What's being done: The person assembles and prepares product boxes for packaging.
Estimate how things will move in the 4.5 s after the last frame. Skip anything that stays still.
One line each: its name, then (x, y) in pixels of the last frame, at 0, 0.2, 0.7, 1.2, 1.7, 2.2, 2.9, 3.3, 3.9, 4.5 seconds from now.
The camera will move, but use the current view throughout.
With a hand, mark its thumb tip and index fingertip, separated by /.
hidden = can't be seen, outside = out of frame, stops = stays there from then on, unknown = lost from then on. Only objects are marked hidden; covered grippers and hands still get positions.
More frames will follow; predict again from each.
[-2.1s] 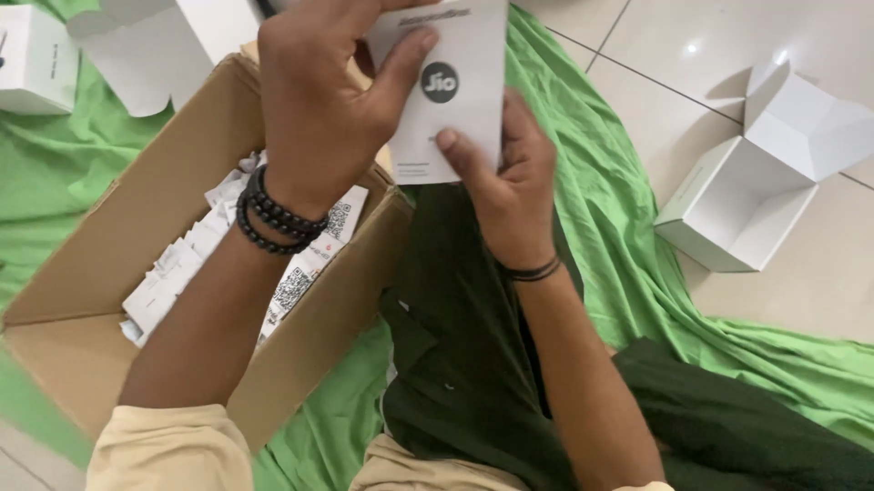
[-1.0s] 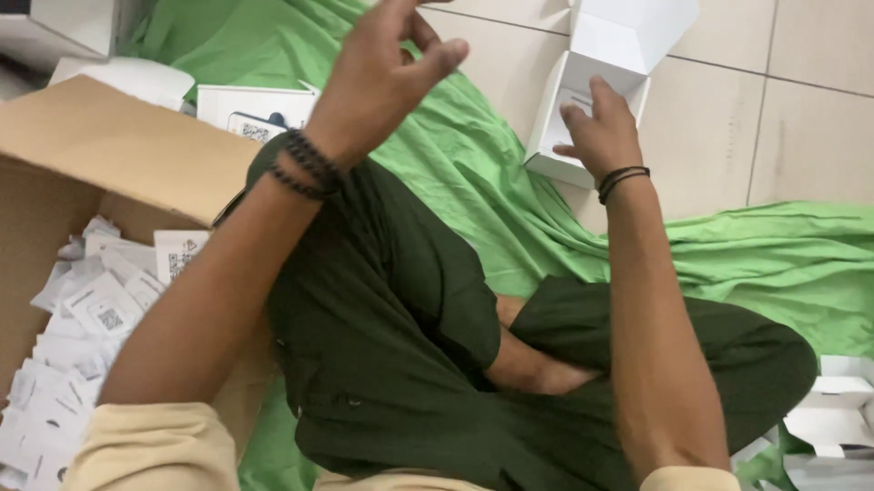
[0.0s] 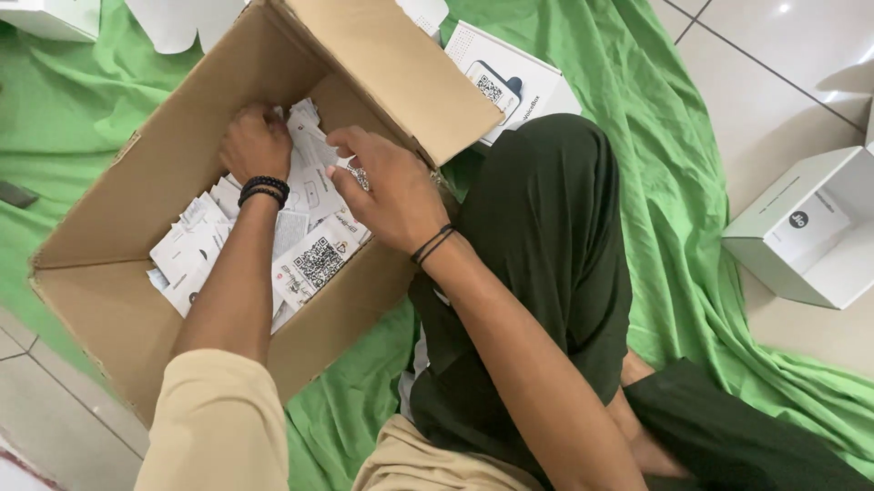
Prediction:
small white sachet: hidden (322, 73) (832, 225) (795, 239) (773, 249) (773, 249) (773, 249) (773, 249) hidden hidden
white cardboard insert with slot: hidden hidden hidden hidden outside outside outside outside outside (873, 266)
left hand: (276, 121)/(270, 118) (322, 73)/(314, 75) (840, 235)/(873, 198) (844, 337)/outside outside outside outside outside outside outside
right hand: (333, 171)/(335, 141) (402, 135)/(410, 100) outside outside outside outside outside outside (825, 295)/outside (850, 299)/(872, 275)

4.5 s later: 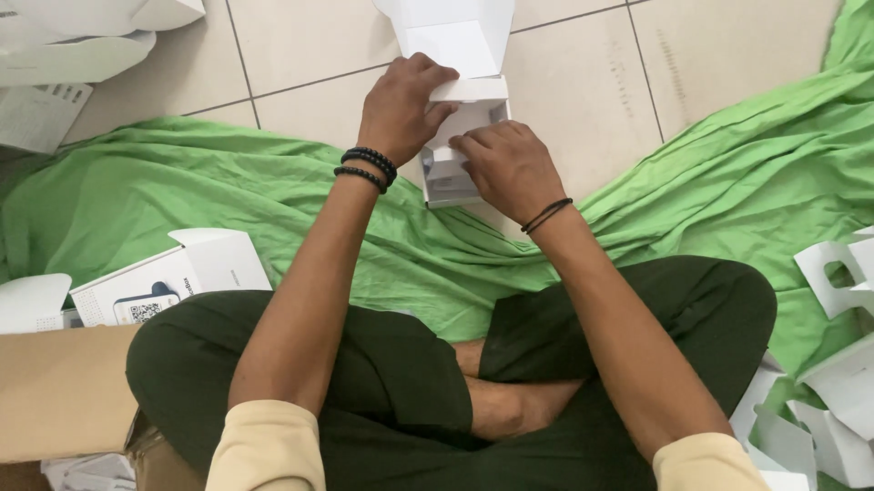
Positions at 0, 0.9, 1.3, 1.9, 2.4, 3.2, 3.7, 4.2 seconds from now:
white cardboard insert with slot: (462, 130) (467, 137) (476, 145) (490, 157) stops
white cardboard insert with printed icons: hidden hidden hidden hidden hidden outside (597, 143) (495, 114)
left hand: (455, 105)/(453, 77) (424, 107)/(428, 102) (539, 131)/(539, 109) outside outside outside (544, 189)/(522, 83) (473, 156)/(434, 76)
right hand: (469, 166)/(455, 144) (475, 186)/(475, 176) (567, 205)/(570, 182) outside outside outside (653, 115)/(648, 76) (543, 59)/(527, 38)

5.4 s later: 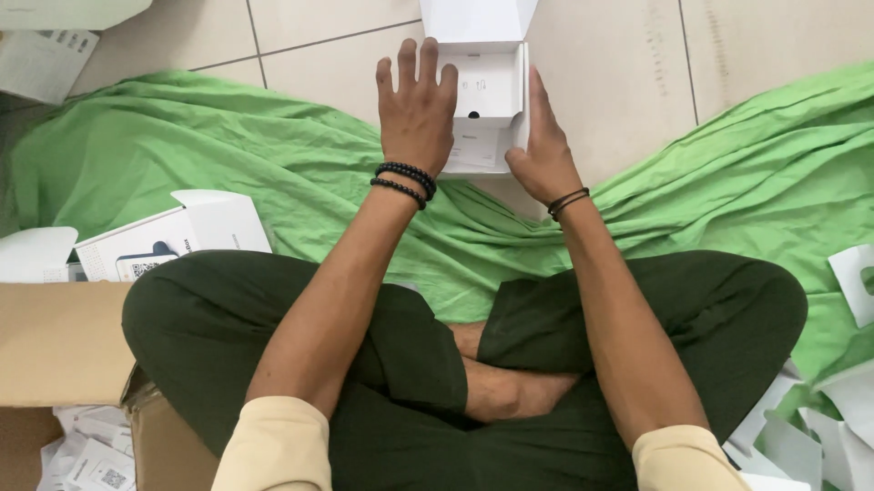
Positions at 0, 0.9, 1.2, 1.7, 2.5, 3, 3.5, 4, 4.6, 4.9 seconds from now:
white Jio product box: (481, 112) (504, 115) (504, 118) (505, 126) (506, 139) (511, 65) (517, 56) (527, 53) (506, 99) (490, 55)
white cardboard insert with printed icons: (482, 85) (498, 101) (498, 101) (498, 101) hidden hidden hidden hidden hidden hidden
left hand: (435, 103)/(443, 70) (429, 23)/(448, 21) (394, 21)/(431, 60) (419, 39)/(450, 57) (454, 109)/(442, 152) (452, 76)/(451, 83) (446, 27)/(451, 35) (484, 8)/outside (479, 136)/(467, 42) (464, 140)/(446, 68)
right hand: (519, 150)/(537, 65) outside outside/(580, 2) (614, 46)/(571, 40) (566, 119)/(557, 115) (603, 84)/(578, 67) (591, 78)/(582, 66) (637, 36)/outside (544, 132)/(540, 84) (520, 155)/(524, 116)

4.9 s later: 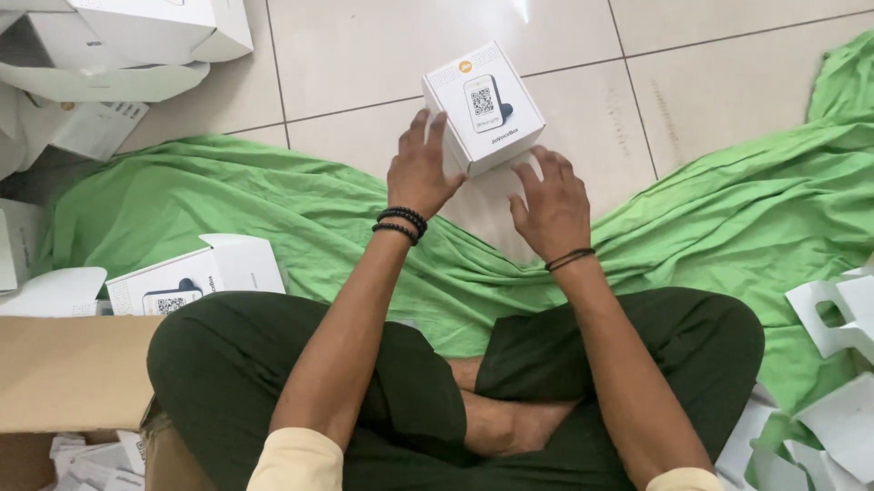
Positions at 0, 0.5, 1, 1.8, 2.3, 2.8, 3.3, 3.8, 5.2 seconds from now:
white Jio product box: (483, 109) (485, 86) hidden hidden hidden hidden hidden hidden hidden
white Jio product box: (164, 30) (164, 30) (164, 30) (164, 30) (164, 30) (211, 5) outside (442, 20) (505, 188)
left hand: (460, 185)/(443, 120) (435, 199)/(423, 163) (432, 199)/(423, 162) (412, 178)/(399, 161) unknown
right hand: (513, 200)/(517, 165) (476, 193)/(481, 147) (454, 170)/(463, 98) (433, 218)/(434, 171) (381, 225)/(384, 193) (379, 228)/(383, 195) (395, 222)/(395, 203) (474, 221)/(474, 204) (529, 216)/(547, 178)

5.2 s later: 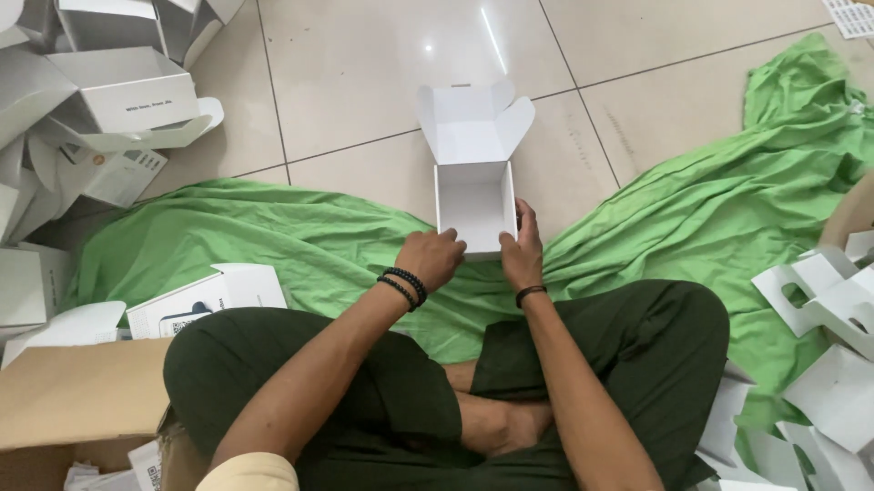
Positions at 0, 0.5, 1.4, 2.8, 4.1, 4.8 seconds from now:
white Jio product box: (475, 207) (491, 189) (460, 215) (452, 209) stops
left hand: (461, 260)/(454, 259) (443, 233)/(465, 204) (440, 242)/(408, 254) (795, 319)/(810, 287) outside outside
right hand: (505, 234)/(516, 200) (521, 225)/(536, 186) (494, 245)/(504, 196) (831, 321)/(862, 304) outside outside

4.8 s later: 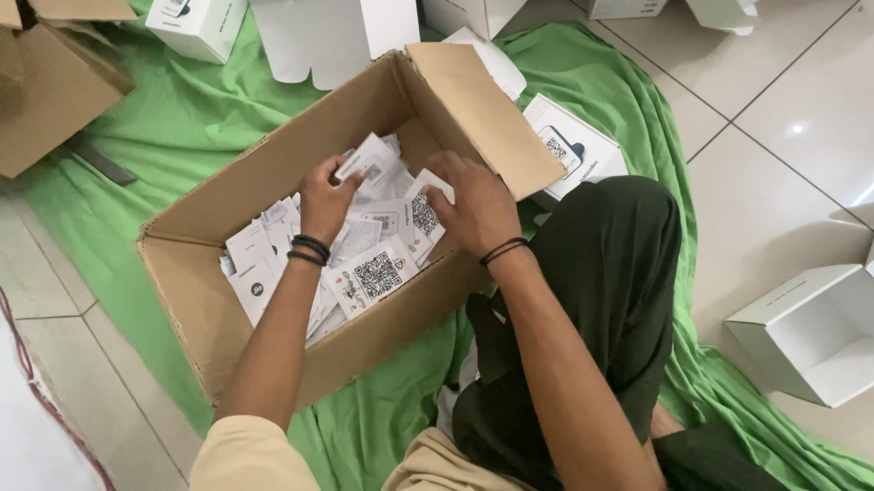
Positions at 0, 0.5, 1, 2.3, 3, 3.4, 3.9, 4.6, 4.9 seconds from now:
JioVoiceBox QR leaflet: (369, 166) (481, 118) (483, 120) (457, 147) (447, 147) (454, 143) (519, 152) (845, 332) (789, 319)
JioVoiceBox QR leaflet: hidden hidden (371, 181) (406, 210) (406, 210) (406, 210) (406, 210) hidden hidden
small white sachet: hidden hidden hidden (441, 157) (433, 159) (438, 157) (488, 165) (820, 325) (772, 316)
white Jio logo booklet: hidden hidden hidden hidden hidden (353, 192) (456, 131) hidden hidden
left hand: (362, 181)/(350, 172) (393, 225)/(386, 191) (354, 175)/(356, 171) (373, 165)/(369, 150) (342, 194)/(326, 174) (334, 188)/(328, 186) (437, 151)/(440, 138) (831, 292)/(826, 272) (794, 306)/(805, 282)
right hand: (426, 191)/(435, 162) (476, 148)/(493, 126) (480, 145)/(493, 120) (445, 164)/(445, 154) (440, 164)/(439, 155) (445, 163)/(445, 153) (502, 175)/(507, 155) (832, 331)/(869, 334) (793, 322)/(816, 318)

